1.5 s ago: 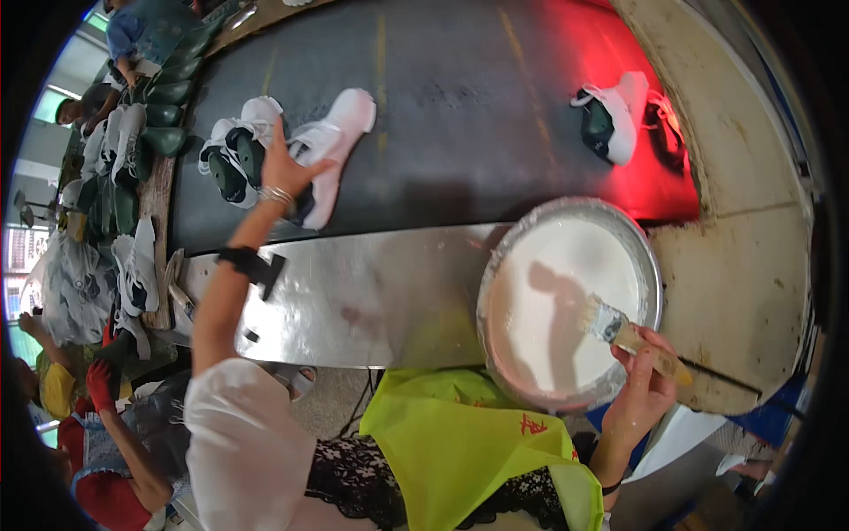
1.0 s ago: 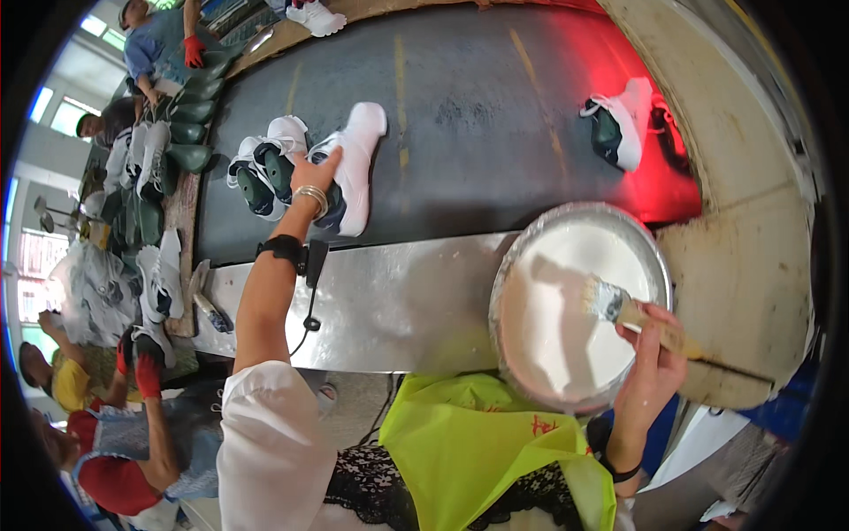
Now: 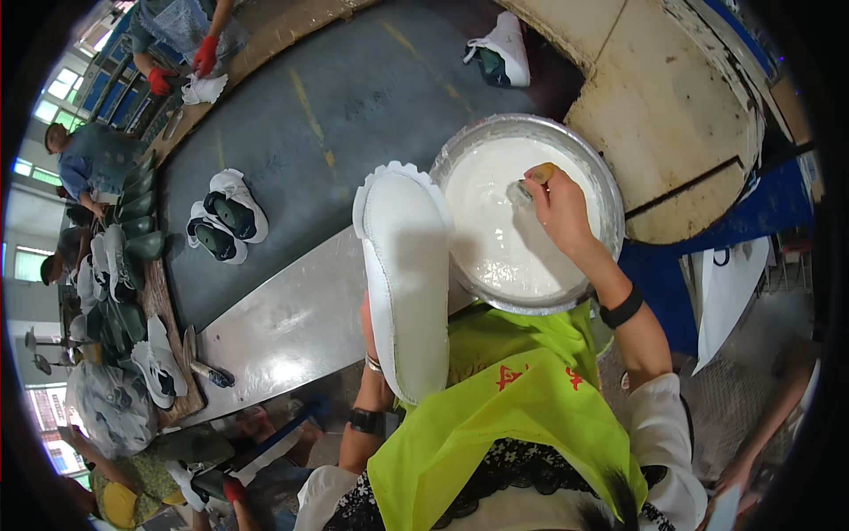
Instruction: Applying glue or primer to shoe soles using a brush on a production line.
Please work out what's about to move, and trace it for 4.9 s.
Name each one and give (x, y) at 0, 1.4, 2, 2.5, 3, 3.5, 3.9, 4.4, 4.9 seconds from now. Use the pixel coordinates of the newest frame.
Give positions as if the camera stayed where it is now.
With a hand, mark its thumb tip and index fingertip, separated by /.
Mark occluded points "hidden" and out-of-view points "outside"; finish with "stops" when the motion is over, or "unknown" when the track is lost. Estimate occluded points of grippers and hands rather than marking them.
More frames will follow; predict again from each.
wooden-handled glue brush: (531, 183) (467, 233) (503, 165) (493, 191) (448, 180) (457, 140) (443, 117) (459, 176) (570, 184)
white sneaker upper on green last: (405, 279) (410, 271) (392, 270) (388, 268) (416, 266) (420, 276) (417, 273) (386, 259) (440, 77)
left hand: (372, 293)/(398, 276) (370, 278)/(406, 261) (373, 301)/(407, 287) (373, 291)/(408, 276) (375, 270)/(407, 253) (372, 274)/(406, 265) (366, 281)/(404, 266) (349, 266)/(377, 249) (410, 58)/(416, 77)
right hand: (527, 180)/(530, 177) (460, 236)/(452, 221) (519, 164)/(501, 162) (506, 186)/(494, 181) (452, 181)/(446, 173) (460, 131)/(458, 141) (443, 122)/(434, 119) (457, 189)/(446, 186) (572, 186)/(569, 180)

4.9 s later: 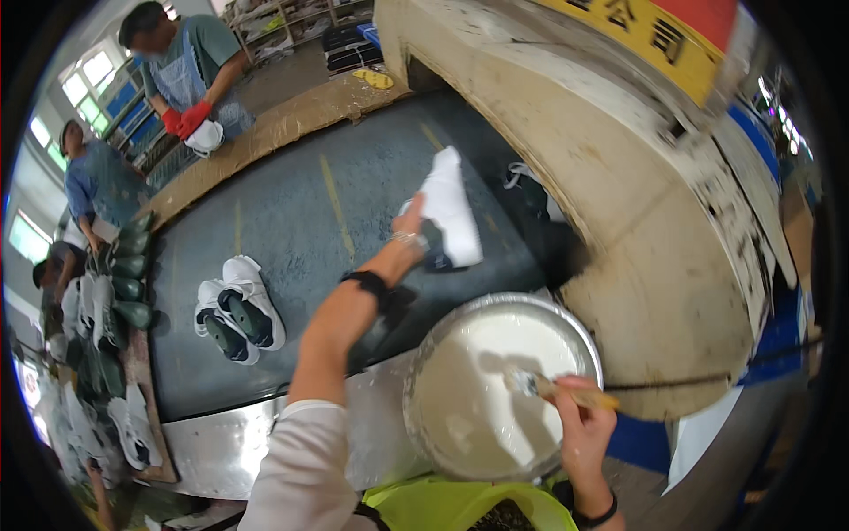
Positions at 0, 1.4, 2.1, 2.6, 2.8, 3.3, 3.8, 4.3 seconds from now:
wooden-handled glue brush: (557, 390) (563, 384) (554, 434) (532, 476) (537, 439) (507, 372) (474, 393) (429, 363)
white sneaker upper on green last: (446, 212) (526, 168) stops
white sneaker upper on green last: (252, 303) (255, 259) (309, 324) (296, 333) (273, 334) (367, 443) (394, 442) (405, 443)
left hand: (418, 191)/(421, 207) (267, 256)/(237, 261) (298, 351)/(265, 312) (278, 349)/(261, 321) (263, 360)/(247, 341) (336, 450)/(353, 436) (363, 390)/(382, 377) (360, 407)/(382, 394)
right hand: (558, 394)/(557, 385) (575, 383)/(573, 369) (571, 437)/(566, 421) (548, 481)/(542, 463) (547, 437)/(542, 423) (507, 376)/(508, 372) (479, 395)/(472, 385) (427, 368)/(424, 359)

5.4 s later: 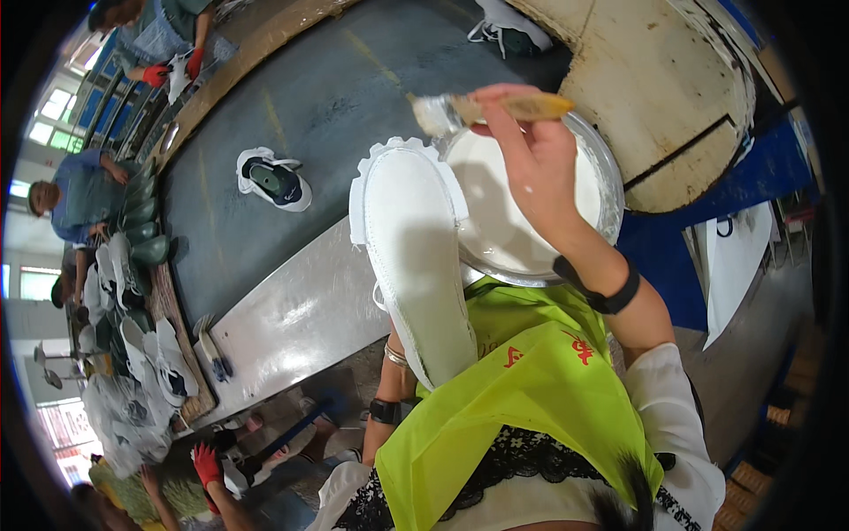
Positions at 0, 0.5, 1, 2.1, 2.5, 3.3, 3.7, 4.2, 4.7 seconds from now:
wooden-handled glue brush: (486, 110) (493, 132) (482, 148) (523, 140) (530, 152) (507, 125) (515, 109) (497, 89) (487, 94)
white sneaker upper on green last: (415, 260) (416, 261) (384, 263) (390, 256) (404, 256) (386, 251) (396, 249) (431, 246) (435, 252)
left hand: (402, 242)/(426, 230) (413, 250)/(438, 241) (390, 296)/(419, 285) (368, 390)/(401, 378) (381, 373)/(413, 362) (383, 354)/(413, 342) (381, 345)/(411, 331) (391, 278)/(418, 268) (402, 279)/(411, 262)
right hand: (491, 107)/(484, 98) (498, 139)/(487, 132) (496, 136)/(477, 136) (520, 139)/(520, 142) (537, 150)/(537, 142) (514, 115)/(498, 117) (525, 99)/(505, 104) (495, 79)/(487, 87) (485, 84)/(483, 104)

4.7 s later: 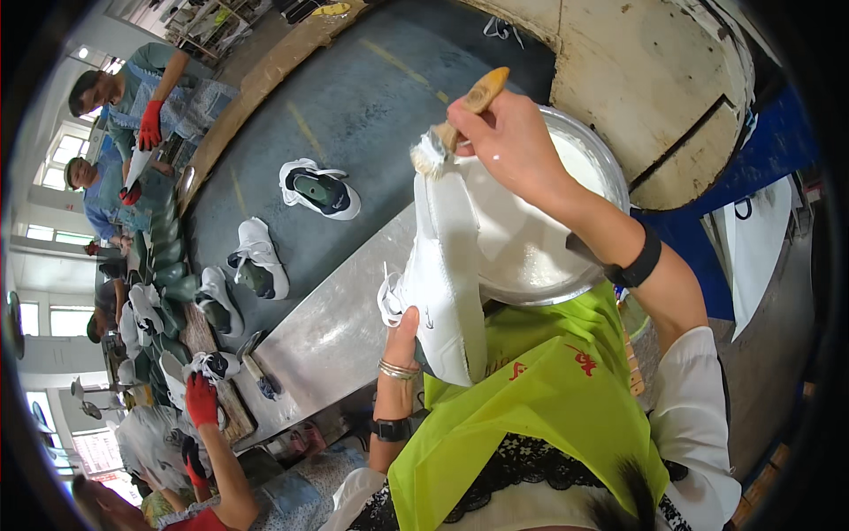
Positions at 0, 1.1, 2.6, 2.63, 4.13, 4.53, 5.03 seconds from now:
wooden-handled glue brush: (458, 122) (477, 189) (588, 162) (597, 161) (556, 169) (569, 154) (560, 167)
white sneaker upper on green last: (442, 276) (440, 276) (459, 54) (474, 51) (485, 39) stops
white sneaker upper on green last: (318, 190) (318, 190) (318, 190) (318, 190) (337, 170) (316, 196) (308, 203)
left hand: (411, 307)/(422, 286) (422, 300)/(407, 270) (455, 50)/(443, 73) (463, 45)/(455, 70) (363, 152)/(336, 181) (332, 205)/(309, 225) (322, 199)/(314, 217)
right hand: (452, 114)/(457, 132) (472, 194)/(497, 207) (596, 156)/(590, 156) (604, 157)/(598, 157) (572, 160)/(565, 157) (579, 146)/(573, 144) (575, 158)/(565, 154)

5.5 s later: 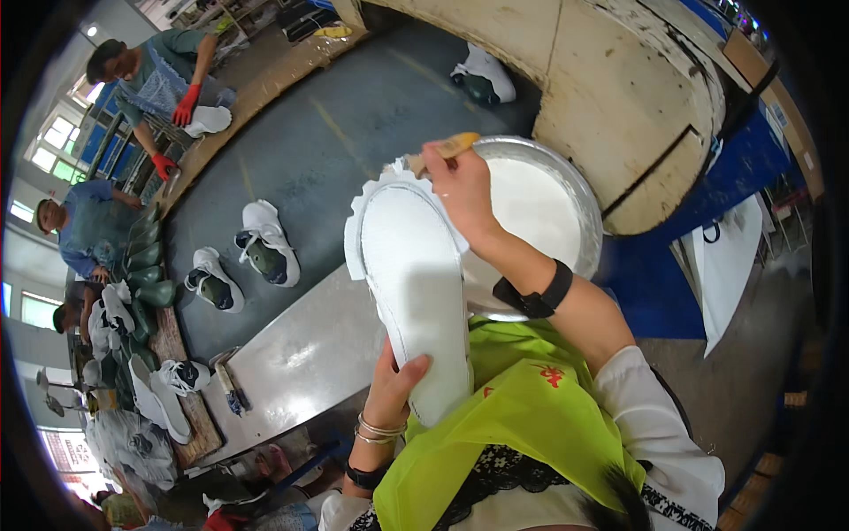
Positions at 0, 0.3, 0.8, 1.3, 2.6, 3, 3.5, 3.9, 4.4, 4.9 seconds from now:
wooden-handled glue brush: (431, 157) (485, 158) (514, 194) (450, 230) (443, 175) (482, 217) (501, 188) (507, 198) (516, 213) (481, 161)
white sneaker upper on green last: (417, 292) (421, 296) (407, 293) (418, 290) (397, 295) (396, 288) (418, 283) (434, 286) (430, 270) (421, 261)
left hand: (427, 357)/(414, 320) (427, 352)/(399, 313) (412, 347)/(391, 319) (432, 340)/(395, 307) (404, 351)/(388, 320) (402, 347)/(383, 314) (413, 346)/(387, 307) (425, 347)/(395, 304) (419, 331)/(392, 291) (425, 318)/(368, 281)
right hand: (426, 153)/(426, 156) (475, 162)/(476, 157) (509, 201)/(509, 198) (447, 227)/(441, 219) (438, 173)/(438, 174) (474, 208)/(480, 216) (499, 195)/(497, 185) (500, 200)/(501, 191) (506, 210)/(505, 206) (480, 163)/(476, 159)

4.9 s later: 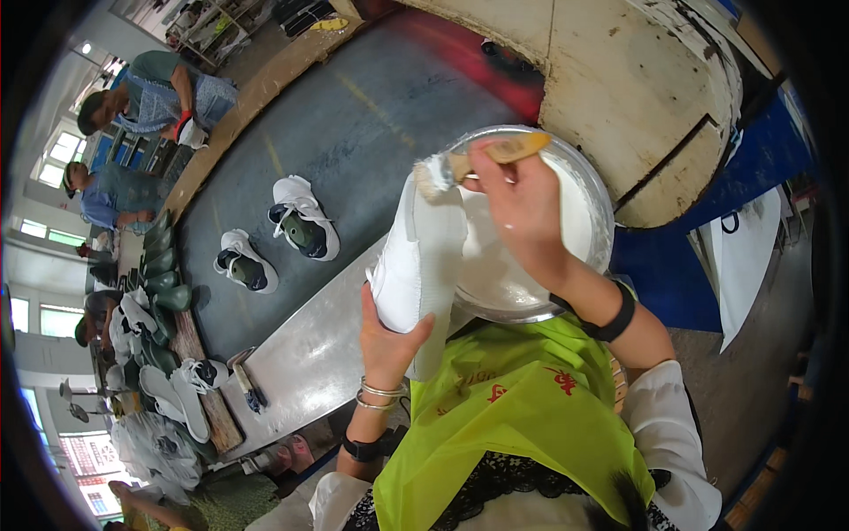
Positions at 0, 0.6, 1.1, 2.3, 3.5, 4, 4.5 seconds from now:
wooden-handled glue brush: (478, 159) (468, 181) (467, 163) (564, 178) (548, 195) (553, 211) (508, 190)
white sneaker upper on green last: (419, 268) (417, 268) (427, 268) (420, 90) (487, 63) stops
white sneaker upper on green last: (304, 219) (304, 219) (304, 219) (304, 219) (290, 221) (347, 227) (416, 301)
left hand: (431, 319)/(374, 282) (431, 316)/(364, 279) (433, 319)/(389, 281) (430, 86)/(409, 101) (313, 220)/(275, 214) (356, 241)/(343, 221) (427, 340)/(416, 314)
right hand: (477, 163)/(473, 157) (466, 173)/(462, 176) (460, 174)/(455, 167) (564, 183)/(558, 173) (557, 198)/(551, 187) (554, 205)/(549, 202) (502, 195)/(506, 193)

